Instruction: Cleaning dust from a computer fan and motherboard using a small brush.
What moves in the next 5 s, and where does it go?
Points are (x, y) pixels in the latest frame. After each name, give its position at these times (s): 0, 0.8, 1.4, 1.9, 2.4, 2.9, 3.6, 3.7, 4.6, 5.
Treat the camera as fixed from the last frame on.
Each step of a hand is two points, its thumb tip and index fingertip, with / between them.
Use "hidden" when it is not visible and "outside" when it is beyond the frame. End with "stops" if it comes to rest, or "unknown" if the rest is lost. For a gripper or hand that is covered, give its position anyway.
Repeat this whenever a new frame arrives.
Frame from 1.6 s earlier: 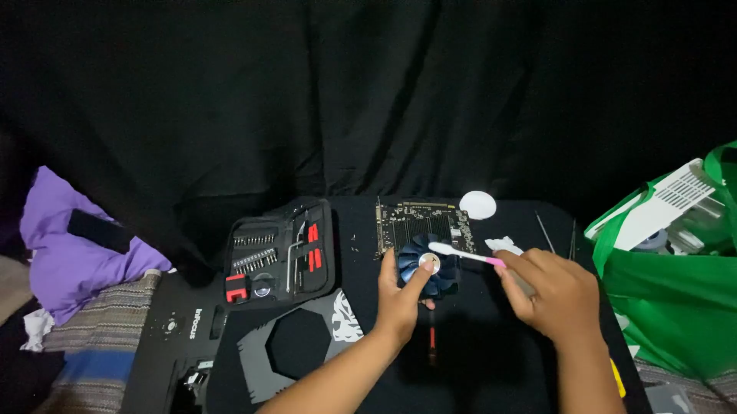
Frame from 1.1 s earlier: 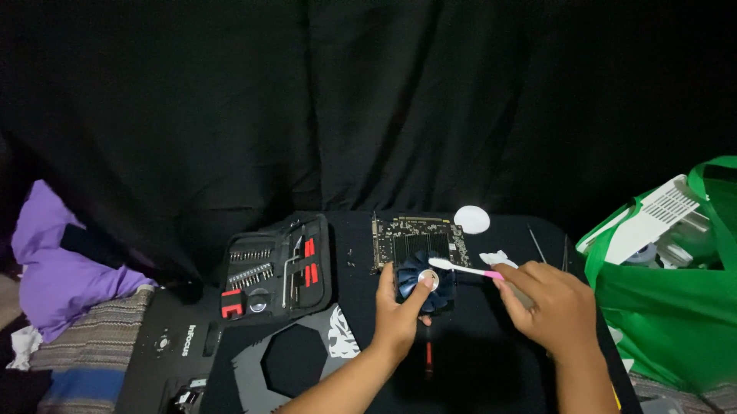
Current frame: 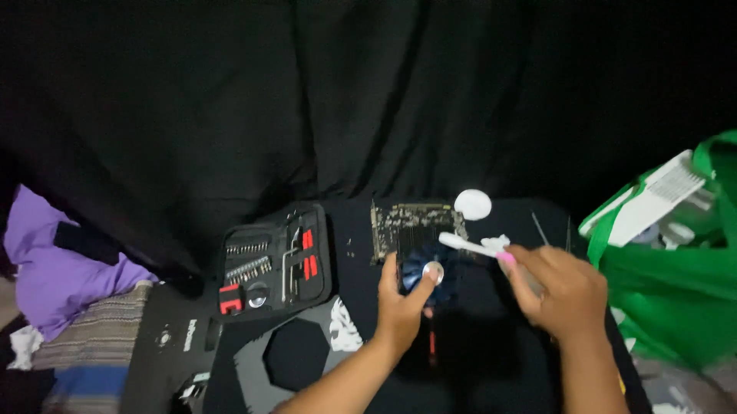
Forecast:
white and pink toothbrush: (493, 253) (483, 267) (495, 250) (487, 262) (489, 281) (492, 285) (506, 284) (498, 289) (491, 280) (480, 289)
blue cooling fan with black heatsink: (428, 269) (427, 268) (430, 267) (428, 266) (430, 269) (431, 269) (424, 264) (424, 262) (417, 259) (414, 258)
left hand: (432, 272)/(422, 256) (431, 269)/(400, 247) (433, 271)/(413, 249) (431, 270)/(403, 247) (436, 270)/(420, 257) (436, 270)/(425, 257) (425, 265)/(398, 245) (426, 264)/(391, 247) (432, 273)/(403, 243) (428, 273)/(397, 243)
right hand: (508, 257)/(507, 252) (501, 268)/(498, 262) (511, 255)/(510, 249) (501, 271)/(502, 261) (499, 290)/(504, 285) (505, 297)/(510, 293) (517, 293)/(519, 296) (509, 301)/(507, 296) (505, 293)/(498, 285) (490, 305)/(493, 301)

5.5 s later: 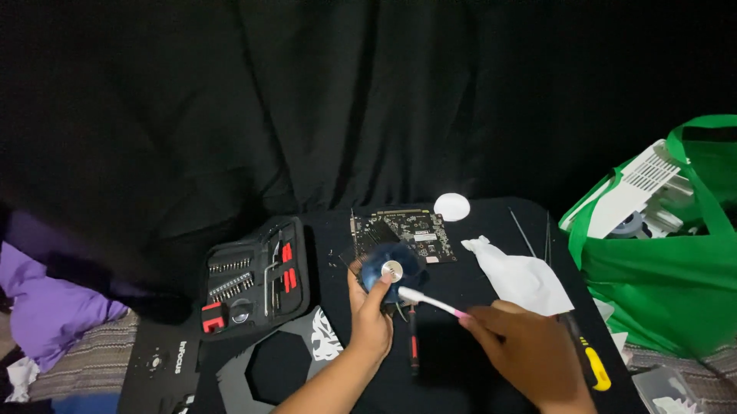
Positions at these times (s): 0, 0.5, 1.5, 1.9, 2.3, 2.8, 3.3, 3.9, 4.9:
white and pink toothbrush: (451, 310) (456, 300) (465, 275) (471, 278) (451, 287) (465, 285) (489, 267) (455, 283) (447, 305)
blue cooling fan with black heatsink: (388, 266) (391, 271) (396, 277) (398, 277) (398, 278) (395, 274) (395, 277) (378, 268) (380, 264)
left hand: (387, 275)/(374, 258) (392, 274)/(379, 259) (405, 278)/(387, 263) (410, 283)/(390, 261) (412, 285)/(390, 261) (403, 281)/(385, 261) (402, 282)/(383, 259) (375, 269)/(363, 251) (378, 269)/(368, 255)
right hand: (466, 324)/(466, 320) (471, 315)/(468, 310) (475, 283)/(480, 279) (481, 287)/(482, 278) (462, 298)/(465, 287) (475, 297)/(473, 285) (504, 274)/(508, 281) (465, 296)/(466, 286) (460, 317)/(463, 306)

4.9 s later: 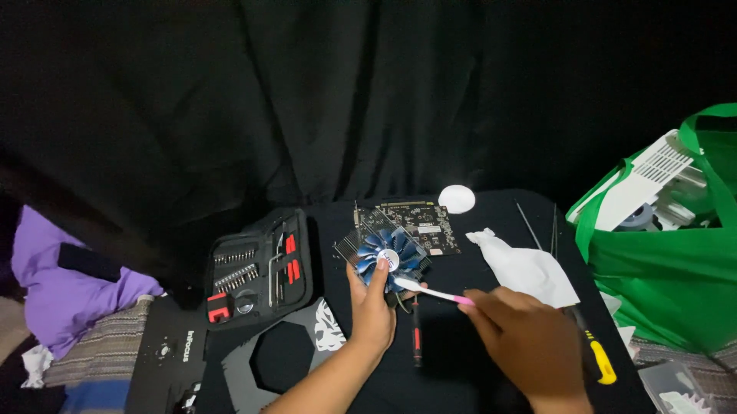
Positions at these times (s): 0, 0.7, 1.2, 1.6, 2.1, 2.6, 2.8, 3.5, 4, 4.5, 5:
white and pink toothbrush: (451, 297) (459, 296) (470, 296) (469, 297) (462, 298) (469, 306) (458, 304) (485, 283) (487, 280) (475, 283) (461, 281)
blue cooling fan with black heatsink: (385, 255) (391, 259) (390, 259) (390, 260) (392, 262) (392, 262) (394, 264) (402, 271) (408, 277) stops
left hand: (382, 260)/(372, 247) (391, 264)/(377, 247) (391, 265)/(378, 248) (392, 269)/(375, 246) (395, 272)/(381, 253) (393, 271)/(375, 246) (396, 273)/(378, 247) (402, 279)/(384, 248) (406, 282)/(391, 248) (408, 282)/(394, 251) (407, 281)/(388, 247)
right hand: (465, 309)/(467, 298) (473, 307)/(476, 296) (485, 308)/(488, 298) (483, 308)/(486, 297) (478, 309)/(480, 298) (482, 315)/(488, 307) (472, 313)/(475, 305) (499, 293)/(501, 285) (498, 291)/(500, 284) (486, 294)/(490, 283) (471, 296)/(468, 277)

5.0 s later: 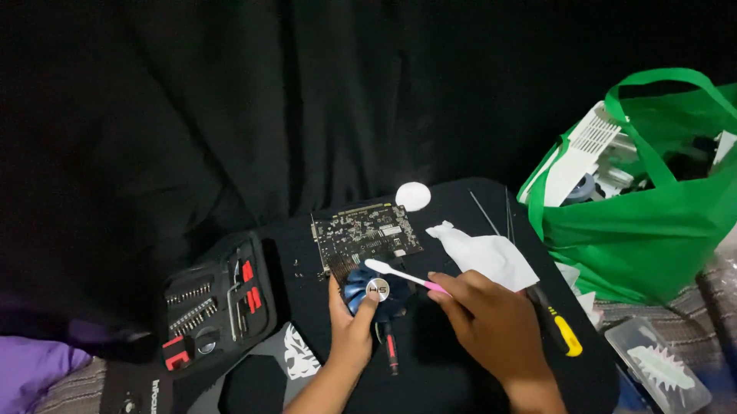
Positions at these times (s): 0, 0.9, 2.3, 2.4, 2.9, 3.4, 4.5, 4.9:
white and pink toothbrush: (423, 282) (433, 282) (427, 284) (427, 285) (429, 280) (429, 280) (441, 265) (431, 269)
blue cooling fan with black heatsink: (373, 285) (375, 282) (374, 284) (374, 284) (374, 283) (374, 282) (379, 285) (386, 296)
left hand: (372, 289)/(350, 258) (375, 288)/(354, 258) (378, 287)/(362, 264) (380, 285)/(361, 262) (382, 286)/(362, 262) (380, 287)/(361, 261) (385, 291)/(364, 259) (391, 304)/(379, 271)
right hand: (435, 295)/(429, 276) (447, 293)/(446, 280) (440, 293)/(439, 281) (439, 293)/(438, 280) (439, 287)/(440, 276) (441, 288)/(441, 275) (454, 277)/(451, 269) (425, 296)/(426, 273)

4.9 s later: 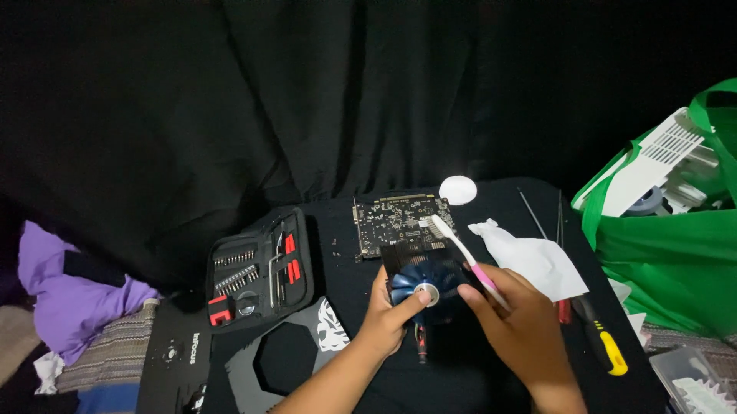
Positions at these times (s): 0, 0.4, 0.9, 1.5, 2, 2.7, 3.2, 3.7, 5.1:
white and pink toothbrush: (473, 265) (501, 267) (517, 268) (527, 252) (483, 266) (456, 276) (443, 276) stops
blue cooling fan with black heatsink: (423, 285) (446, 313) (451, 319) (416, 274) (421, 268) (408, 268) (401, 263) stops
left hand: (427, 293)/(418, 259) (440, 329)/(449, 287) (407, 332)/(450, 296) (446, 309)/(400, 241) (446, 293)/(390, 242) (439, 283)/(378, 240) (434, 279)/(368, 240) stops
right hand: (464, 290)/(467, 268) (471, 292)/(470, 291) (486, 294)/(485, 275) (520, 268)/(494, 255) (501, 291)/(487, 266) (480, 298)/(464, 273) (467, 298)/(454, 274) stops

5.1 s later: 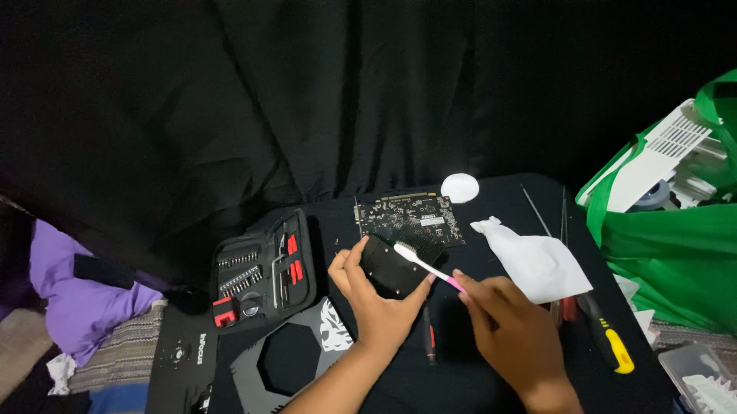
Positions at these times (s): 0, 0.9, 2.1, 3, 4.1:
white and pink toothbrush: (446, 277) (446, 277) (506, 248) (479, 266) (493, 287)
blue cooling fan with black heatsink: (403, 262) (403, 264) (409, 266) (416, 270) (430, 311)
left hand: (432, 279)/(367, 238) (433, 279)/(369, 240) (435, 284)/(374, 241) (444, 291)/(383, 241) (395, 282)/(454, 303)
right hand: (466, 297)/(456, 273) (466, 300)/(456, 274) (526, 275)/(516, 249) (498, 294)/(486, 274) (512, 298)/(506, 288)

